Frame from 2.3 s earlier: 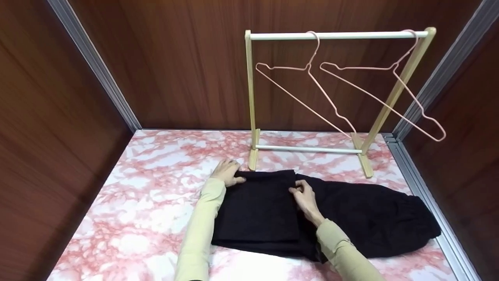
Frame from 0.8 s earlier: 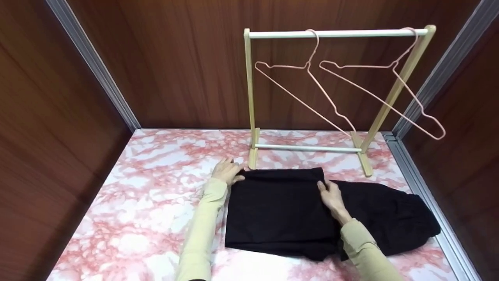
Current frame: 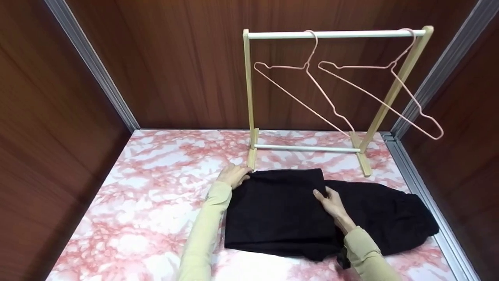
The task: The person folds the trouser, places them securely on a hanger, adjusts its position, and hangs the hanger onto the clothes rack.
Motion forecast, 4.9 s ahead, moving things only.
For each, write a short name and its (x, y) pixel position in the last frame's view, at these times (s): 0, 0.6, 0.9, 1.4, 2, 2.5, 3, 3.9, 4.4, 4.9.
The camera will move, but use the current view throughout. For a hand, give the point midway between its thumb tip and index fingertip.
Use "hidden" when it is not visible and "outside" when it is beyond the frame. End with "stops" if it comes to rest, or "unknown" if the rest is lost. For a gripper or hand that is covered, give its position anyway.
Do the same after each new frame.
right hand: (317, 188) (333, 194) (327, 193) (325, 184) (331, 196) (344, 186) (348, 196) (361, 187) (358, 192) (368, 182)

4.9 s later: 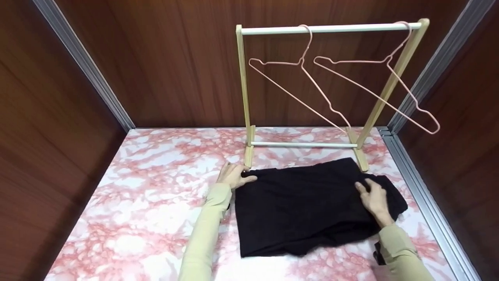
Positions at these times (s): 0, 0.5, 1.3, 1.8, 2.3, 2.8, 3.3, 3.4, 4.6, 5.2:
black trousers: (310, 206) (316, 210) (297, 211) (300, 204) (308, 207) (304, 210) (306, 208) stops
left hand: (257, 171) (259, 177) (244, 174) (252, 170) (255, 171) (253, 172) (260, 166) (268, 171) (282, 199) unknown
right hand: (365, 178) (378, 179) (351, 188) (368, 175) (380, 177) (376, 182) (360, 181) (351, 181) (334, 191) (326, 212)

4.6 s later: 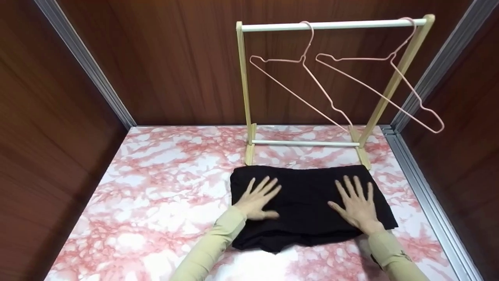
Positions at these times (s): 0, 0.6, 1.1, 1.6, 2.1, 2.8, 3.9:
black trousers: (309, 206) (309, 206) (309, 206) (306, 206) (307, 205) (305, 207) (299, 208)
right hand: (336, 190) (327, 212) (329, 201) (373, 186) (378, 190) (375, 195) (370, 192)

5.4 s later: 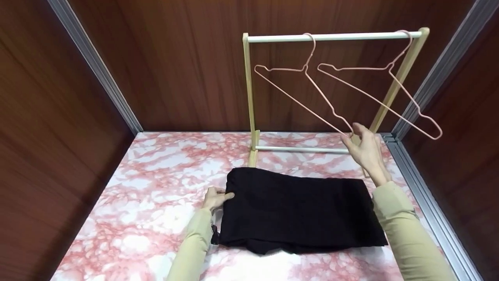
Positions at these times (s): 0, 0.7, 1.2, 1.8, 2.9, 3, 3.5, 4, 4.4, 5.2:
black trousers: (301, 212) (300, 212) (299, 212) (299, 212) (300, 212) (300, 213) (298, 212) (296, 211) (296, 206) (292, 206)
pink wire hanger: (304, 91) (304, 91) (305, 91) (306, 88) (310, 127) (310, 134) (302, 160) (293, 177) (289, 187) (289, 190)
right hand: (351, 128) (341, 115) (336, 112) (336, 111) (333, 161) (331, 167) (316, 191) (307, 209) (298, 219) (294, 217)

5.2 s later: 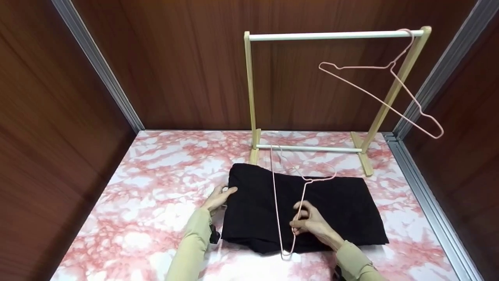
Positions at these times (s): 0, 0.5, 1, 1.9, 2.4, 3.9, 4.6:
black trousers: (292, 205) (292, 205) (315, 207) (324, 208) (326, 208) (331, 210) (331, 209)
pink wire hanger: (290, 188) (292, 190) (277, 188) (279, 193) (279, 196) (284, 196) (284, 197)
left hand: (241, 185) (241, 183) (242, 184) (248, 179) (255, 179) (284, 199) (288, 207)
right hand: (294, 215) (297, 209) (283, 208) (289, 205) (289, 207) (293, 203) (295, 204)

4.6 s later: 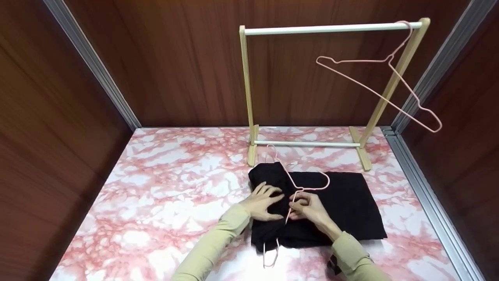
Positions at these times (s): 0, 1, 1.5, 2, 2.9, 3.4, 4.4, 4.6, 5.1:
black trousers: (329, 205) (329, 205) (329, 204) (330, 204) (322, 204) stops
pink wire hanger: (282, 193) (281, 193) (282, 193) (282, 193) (274, 192) (257, 194) (251, 195) stops
left hand: (287, 203) (286, 203) (286, 201) (285, 200) (265, 168) (262, 173) (245, 181) stops
right hand: (293, 200) (293, 199) (294, 200) (295, 200) (284, 184) (279, 191) (281, 186) (283, 187) (281, 181)

